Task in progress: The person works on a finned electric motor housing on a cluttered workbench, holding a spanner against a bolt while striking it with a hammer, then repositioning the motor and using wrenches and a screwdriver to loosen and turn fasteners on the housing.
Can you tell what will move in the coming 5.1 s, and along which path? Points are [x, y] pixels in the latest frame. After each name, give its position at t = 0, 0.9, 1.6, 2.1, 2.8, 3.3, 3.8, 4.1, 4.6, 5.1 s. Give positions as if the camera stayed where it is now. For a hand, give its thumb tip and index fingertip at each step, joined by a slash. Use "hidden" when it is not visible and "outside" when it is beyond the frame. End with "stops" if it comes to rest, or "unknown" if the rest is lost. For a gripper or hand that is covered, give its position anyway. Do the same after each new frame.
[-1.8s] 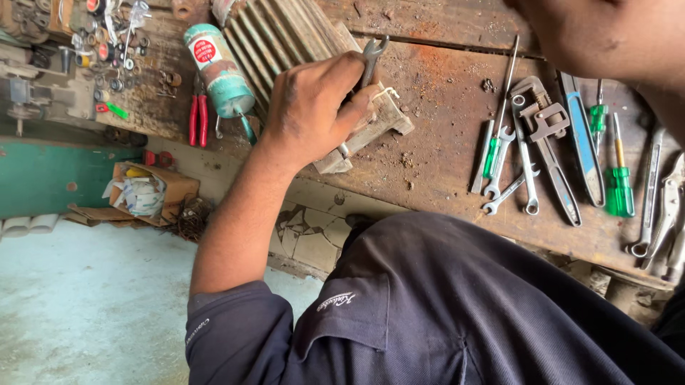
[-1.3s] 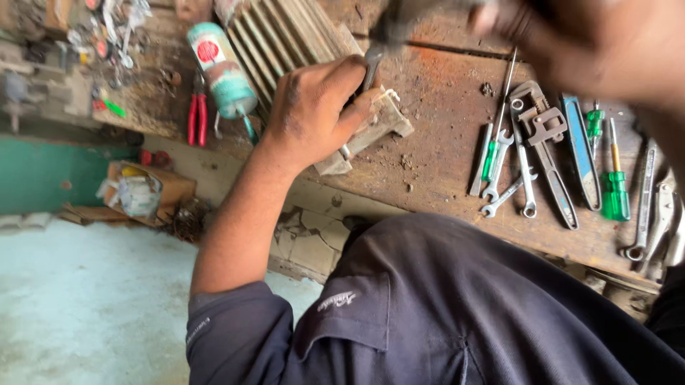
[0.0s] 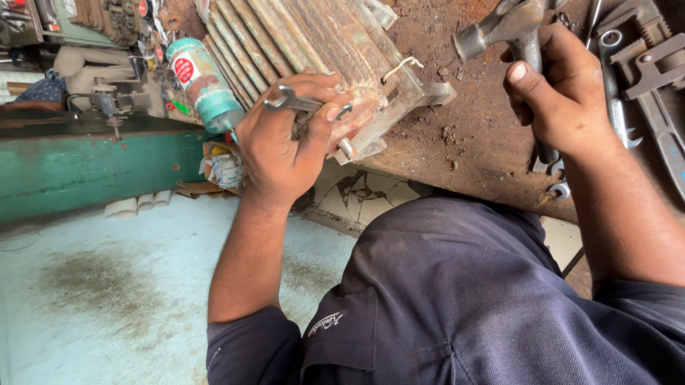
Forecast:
steel open-ended spanner: [307, 105] [292, 107] [217, 177] [257, 106] [262, 102] [279, 106] [281, 106] [278, 102] [273, 102] [276, 91]
ball-peen hammer: [518, 27] [511, 50] [364, 213] [349, 174] [426, 129] [417, 105] [397, 117] [382, 129] [367, 126] [368, 121]
left hand: [333, 101]/[329, 93] [315, 108]/[310, 104] [237, 190]/[228, 182] [278, 120]/[275, 113] [281, 119]/[273, 107] [298, 122]/[281, 116] [306, 116]/[291, 109] [302, 108]/[288, 102] [293, 112]/[282, 96] [302, 102]/[281, 85]
right hand: [512, 68]/[515, 64] [504, 99]/[513, 69] [345, 235]/[377, 201] [330, 170]/[343, 139] [411, 150]/[416, 113] [418, 127]/[402, 111] [392, 135]/[388, 104] [380, 131]/[382, 118] [367, 134]/[371, 111] [365, 134]/[374, 115]

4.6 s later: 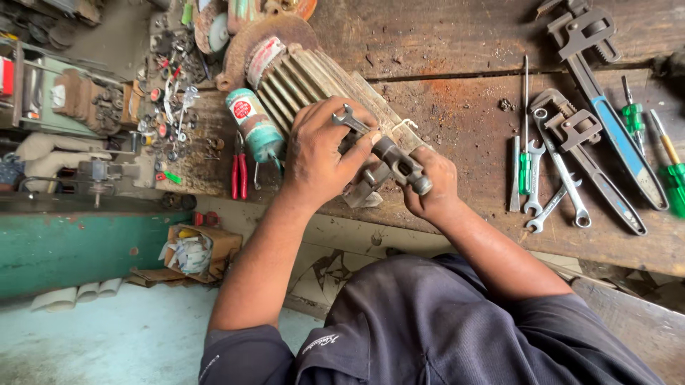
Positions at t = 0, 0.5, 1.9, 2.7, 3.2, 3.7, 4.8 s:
steel open-ended spanner: [359, 127] [356, 123] [354, 111] [357, 107] [361, 107] [366, 105] [366, 105]
ball-peen hammer: [402, 166] [407, 159] [401, 79] [383, 50] [393, 74] [438, 81] [418, 35]
left hand: [373, 135]/[367, 122] [372, 133]/[362, 118] [376, 126]/[358, 105] [374, 125]/[365, 92] [371, 121]/[366, 99] [387, 110]/[362, 93] [387, 111]/[373, 97]
right hand: [401, 174]/[408, 153] [405, 169]/[412, 155] [427, 77]/[406, 91] [375, 107]/[373, 56] [386, 113]/[380, 68] [445, 89]/[426, 79] [425, 47]/[400, 63]

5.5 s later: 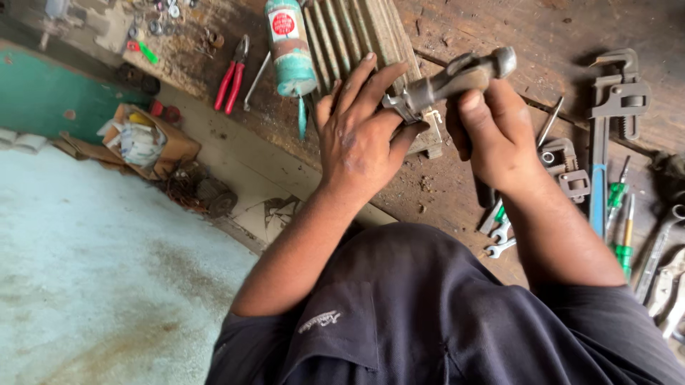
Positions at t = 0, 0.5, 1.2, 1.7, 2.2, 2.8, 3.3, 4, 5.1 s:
steel open-ended spanner: [405, 111] [413, 112] [426, 107] [429, 102] [432, 106] [427, 109] [423, 110] [410, 117] [415, 123]
ball-peen hammer: [462, 81] [530, 57] [530, 52] [499, 67] [477, 83] [472, 84] [495, 75] [458, 95] [507, 64]
left hand: [416, 129]/[409, 111] [423, 131]/[406, 117] [422, 126]/[413, 109] [404, 109]/[410, 100] [405, 119]/[413, 108] [403, 120]/[411, 104] [402, 112]/[405, 104] [419, 143]/[403, 133] [430, 137]/[364, 78]
right hand: [493, 84]/[464, 86] [513, 85]/[478, 90] [515, 90]/[490, 103] [539, 73]/[494, 97] [518, 82]/[501, 101] [518, 81]/[487, 102] [508, 78]/[482, 100] [490, 94]/[476, 116] [493, 83]/[482, 101]

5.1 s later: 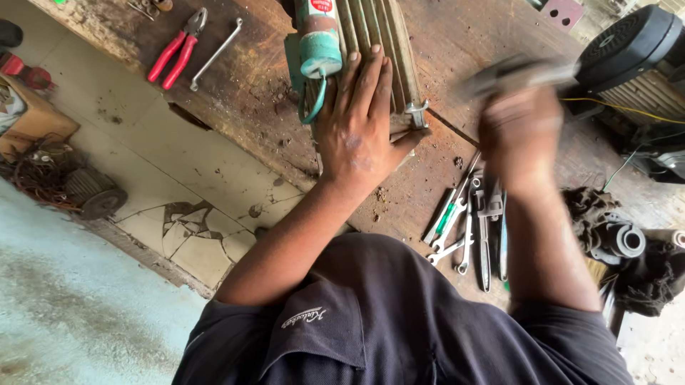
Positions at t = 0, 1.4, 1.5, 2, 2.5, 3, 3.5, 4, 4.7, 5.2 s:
steel open-ended spanner: [418, 118] [397, 129] [396, 129] [408, 128] [410, 123] [412, 123] [379, 117] [373, 108] [368, 102] [366, 105]
ball-peen hammer: [519, 78] [497, 106] [527, 104] [506, 124] [489, 141] [494, 146] [476, 113] [480, 123] [511, 155] [473, 171]
left hand: [426, 134]/[381, 63] [435, 136]/[377, 60] [425, 150]/[370, 71] [393, 127]/[399, 94] [394, 124]/[403, 114] [402, 130]/[404, 117] [371, 128]/[360, 119] [364, 121]/[357, 113] [350, 118]/[346, 111] [346, 122]/[341, 115]
right hand: [509, 91]/[485, 107] [492, 120]/[477, 123] [529, 118]/[503, 125] [511, 139]/[493, 136] [493, 148]/[478, 150] [498, 155]/[484, 147] [477, 136]/[471, 120] [468, 143]/[468, 131] [479, 169]/[485, 155] [466, 179]/[477, 162]

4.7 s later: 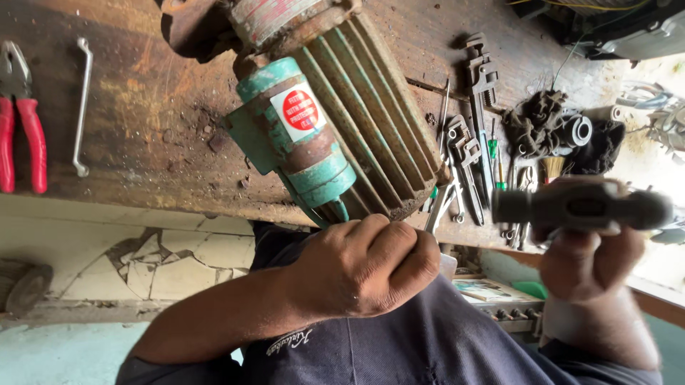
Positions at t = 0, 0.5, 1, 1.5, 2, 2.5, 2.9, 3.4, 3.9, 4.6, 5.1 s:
steel open-ended spanner: [433, 219] [429, 220] [422, 220] [416, 225] [414, 227] [412, 226] [408, 228] [405, 226] [416, 224] [437, 217] [441, 209]
ball-peen hammer: [578, 209] [539, 226] [497, 228] [502, 239] [506, 251] [536, 259] [522, 254] [528, 242] [469, 174] [388, 130] [383, 139]
left hand: [419, 243]/[414, 241] [413, 246]/[407, 244] [406, 249]/[402, 244] [394, 251]/[390, 248] [390, 251]/[387, 248] [385, 249]/[383, 248] [391, 258]/[375, 251] [390, 252]/[374, 249] [390, 249]/[381, 254] [419, 241]/[406, 253] [420, 230]/[413, 238]
right hand: [548, 228]/[542, 202] [534, 238]/[533, 209] [543, 241]/[540, 209] [540, 254]/[525, 232] [489, 262]/[502, 239] [495, 264]/[511, 240] [481, 265]/[500, 234] [476, 249]/[487, 248] [464, 178]/[464, 164] [399, 159]/[409, 139] [426, 160]/[437, 145]

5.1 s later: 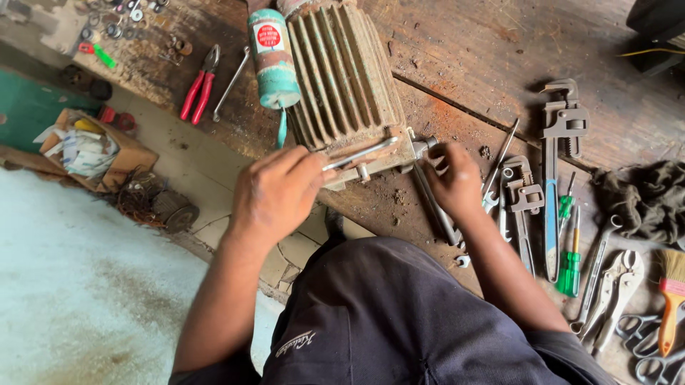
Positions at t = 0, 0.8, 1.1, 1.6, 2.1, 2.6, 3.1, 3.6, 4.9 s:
steel open-ended spanner: [353, 157] [441, 192] [448, 138] [434, 135] [433, 134] [417, 153] [426, 166] hidden [417, 153]
finned electric motor with teal capacitor: [334, 75] [334, 75] [333, 67] [331, 65] [332, 70] [330, 76] [330, 74] [336, 72] [319, 76]
left hand: [327, 168]/[315, 169] [426, 208]/[408, 182] [391, 169]/[381, 136] [405, 151]/[387, 115] [408, 127]/[389, 106] [394, 123]/[385, 85] [374, 86]/[380, 66] [373, 87]/[379, 71] [335, 125]/[353, 106]
right hand: [416, 159]/[428, 146] [427, 203]/[428, 198] [453, 144]/[459, 137] [443, 139]/[447, 133] [438, 139]/[450, 127] [422, 149]/[437, 153] [429, 160]/[457, 169] [438, 161]/[471, 166] [409, 167]/[437, 166]

